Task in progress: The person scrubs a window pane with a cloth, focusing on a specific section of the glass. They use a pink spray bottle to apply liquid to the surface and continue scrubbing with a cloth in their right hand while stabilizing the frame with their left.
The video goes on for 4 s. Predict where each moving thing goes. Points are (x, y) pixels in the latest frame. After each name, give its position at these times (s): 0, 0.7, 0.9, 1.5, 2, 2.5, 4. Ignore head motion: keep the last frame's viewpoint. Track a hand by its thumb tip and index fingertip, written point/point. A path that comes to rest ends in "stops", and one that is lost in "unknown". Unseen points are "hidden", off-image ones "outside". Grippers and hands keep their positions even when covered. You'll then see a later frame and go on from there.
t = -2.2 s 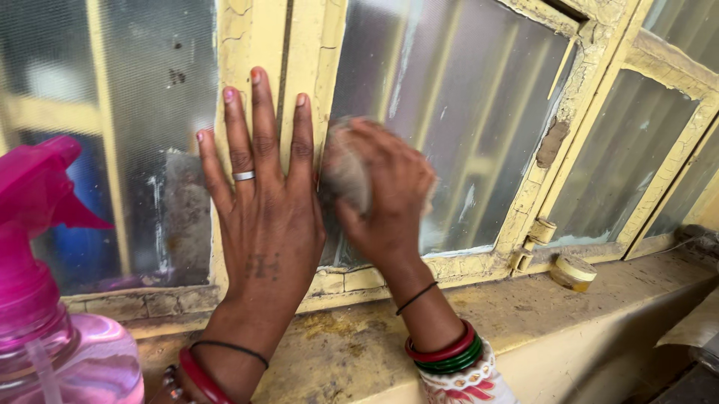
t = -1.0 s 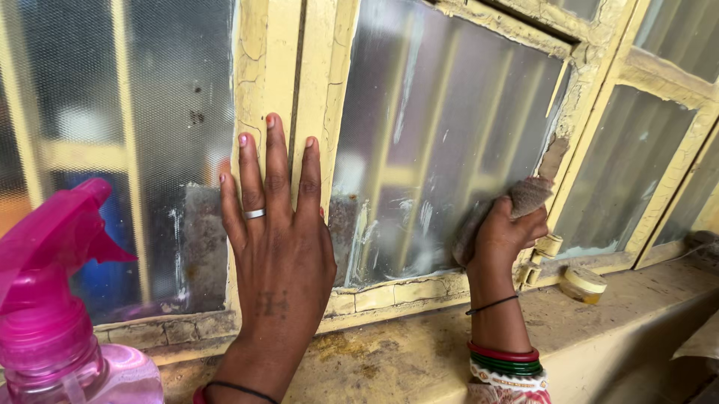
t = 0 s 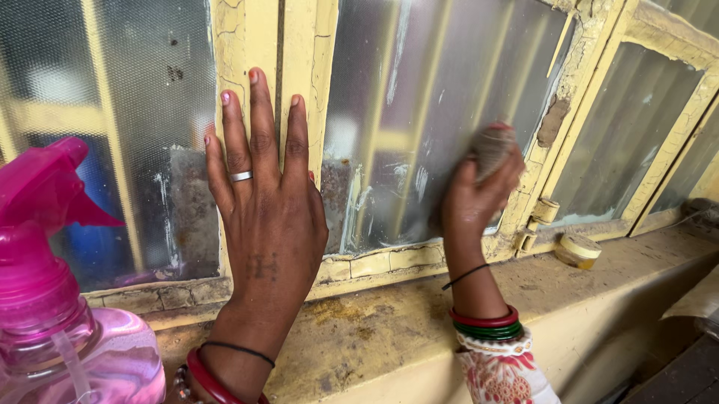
grey-brown cleaning cloth: (488, 157) (497, 158) (476, 153) (503, 170) (360, 184) (517, 175) (347, 146)
right hand: (472, 164)/(507, 135) (482, 163)/(512, 135) (465, 165)/(492, 136) (484, 166)/(520, 154) (362, 207)/(354, 150) (505, 172)/(537, 174) (330, 167)/(341, 96)

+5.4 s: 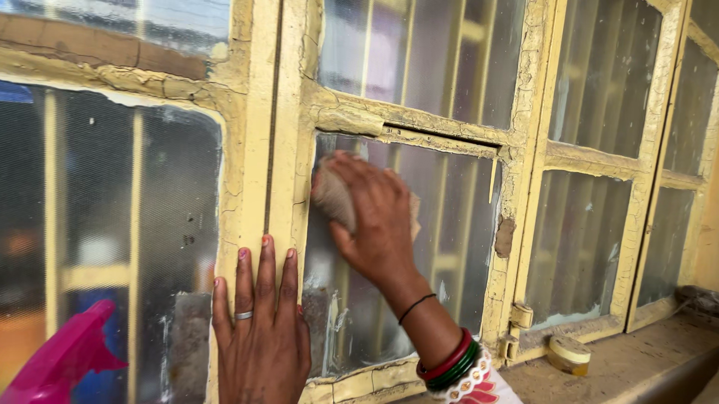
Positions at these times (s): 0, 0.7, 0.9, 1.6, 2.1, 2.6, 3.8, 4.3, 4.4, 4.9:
grey-brown cleaning cloth: (340, 196) (404, 188) (318, 183) (332, 250) (327, 322) (347, 199) (385, 182) (416, 179) (452, 181) (447, 188)
left hand: (299, 309)/(287, 251) (299, 314)/(282, 254) (294, 314)/(276, 251) (282, 330)/(273, 258) (280, 324)/(272, 256) (278, 335)/(273, 263) (293, 321)/(282, 258) (295, 320)/(288, 253) (298, 318)/(289, 253) (277, 339)/(274, 261)
right hand: (338, 222)/(337, 160) (397, 207)/(419, 156) (311, 206)/(320, 142) (338, 269)/(316, 224) (327, 348)/(307, 301) (337, 226)/(343, 173) (374, 200)/(398, 159) (408, 197)/(424, 148) (446, 198)/(464, 156) (435, 199)/(461, 169)

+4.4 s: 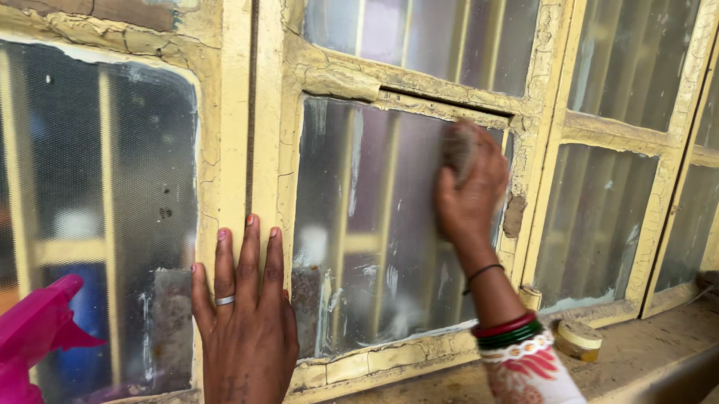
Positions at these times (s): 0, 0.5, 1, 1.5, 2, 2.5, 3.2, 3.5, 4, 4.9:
grey-brown cleaning cloth: (458, 155) (452, 162) (348, 155) (490, 185) (298, 246) (479, 245) (458, 241) (456, 246) (382, 245) (422, 241)
left hand: (283, 298)/(273, 228) (258, 320)/(254, 236) (265, 317)/(260, 236) (268, 311)/(264, 237) (276, 310)/(269, 248) (276, 308)/(273, 238) (270, 312)/(268, 240) (273, 311)/(272, 240) (269, 313)/(269, 239) (263, 314)/(261, 241)
right hand: (451, 174)/(472, 127) (437, 174)/(467, 141) (343, 183)/(357, 118) (472, 190)/(506, 173) (278, 255)/(295, 207) (463, 246)/(494, 235) (437, 245)/(475, 231) (442, 255)/(473, 234) (375, 257)/(400, 220) (413, 254)/(446, 228)

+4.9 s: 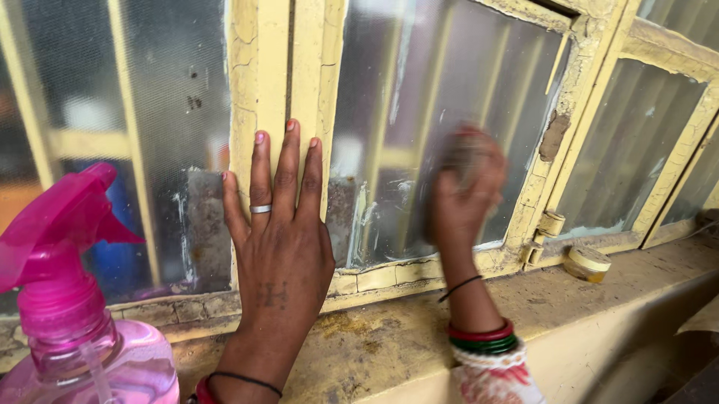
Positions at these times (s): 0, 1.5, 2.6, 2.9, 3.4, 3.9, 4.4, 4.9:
grey-brown cleaning cloth: (458, 163) (363, 196) (486, 175) (442, 179) (471, 172) (367, 197) (506, 186) (360, 203)
right hand: (449, 176)/(485, 151) (357, 218)/(350, 164) (469, 182)/(499, 158) (434, 181)/(455, 145) (456, 183)/(486, 157) (371, 214)/(372, 159) (492, 182)/(529, 169) (364, 224)/(349, 166)

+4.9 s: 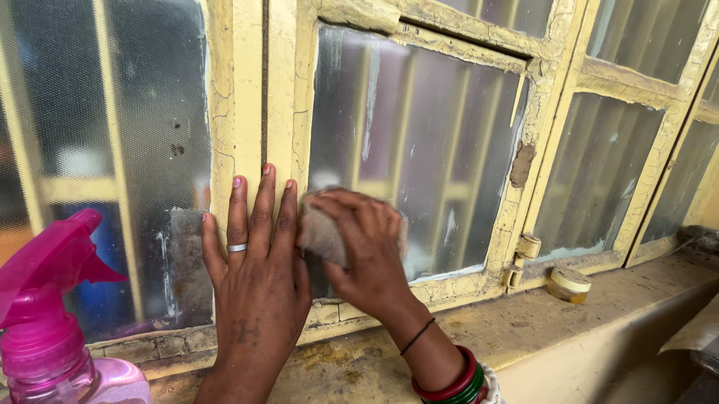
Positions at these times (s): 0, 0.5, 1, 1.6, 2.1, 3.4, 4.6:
grey-brown cleaning cloth: (331, 233) (475, 200) (339, 179) (461, 185) (351, 85) (336, 278) (416, 161)
left hand: (292, 254)/(287, 184) (285, 258)/(278, 185) (289, 257)/(287, 179) (281, 264)/(278, 179) (279, 268)/(279, 184) (276, 261)/(272, 182) (268, 269)/(269, 182)
right hand: (338, 254)/(319, 199) (464, 201)/(493, 188) (335, 197)/(343, 138) (453, 198)/(481, 173) (339, 118)/(349, 48) (335, 299)/(305, 260) (411, 158)/(404, 133)

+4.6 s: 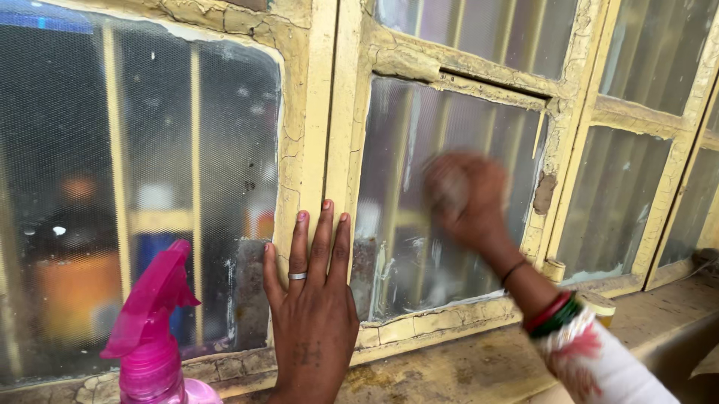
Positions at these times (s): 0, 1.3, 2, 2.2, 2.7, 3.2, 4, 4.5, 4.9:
grey-brown cleaning cloth: (452, 191) (534, 170) (404, 195) (509, 203) (369, 230) (504, 216) (475, 215) (402, 244) (459, 222)
left hand: (335, 290)/(341, 212) (345, 282)/(349, 212) (343, 284)/(347, 215) (343, 285)/(344, 213) (347, 282)/(343, 221) (347, 283)/(345, 218) (348, 282)/(349, 216) (354, 284)/(356, 220) (349, 281)/(349, 217)
right hand: (447, 189)/(441, 167) (520, 180)/(546, 157) (399, 206)/(425, 165) (493, 205)/(514, 187) (359, 249)/(369, 201) (488, 218)/(513, 200) (464, 226)/(494, 201) (397, 257)/(411, 215) (453, 233)/(475, 201)

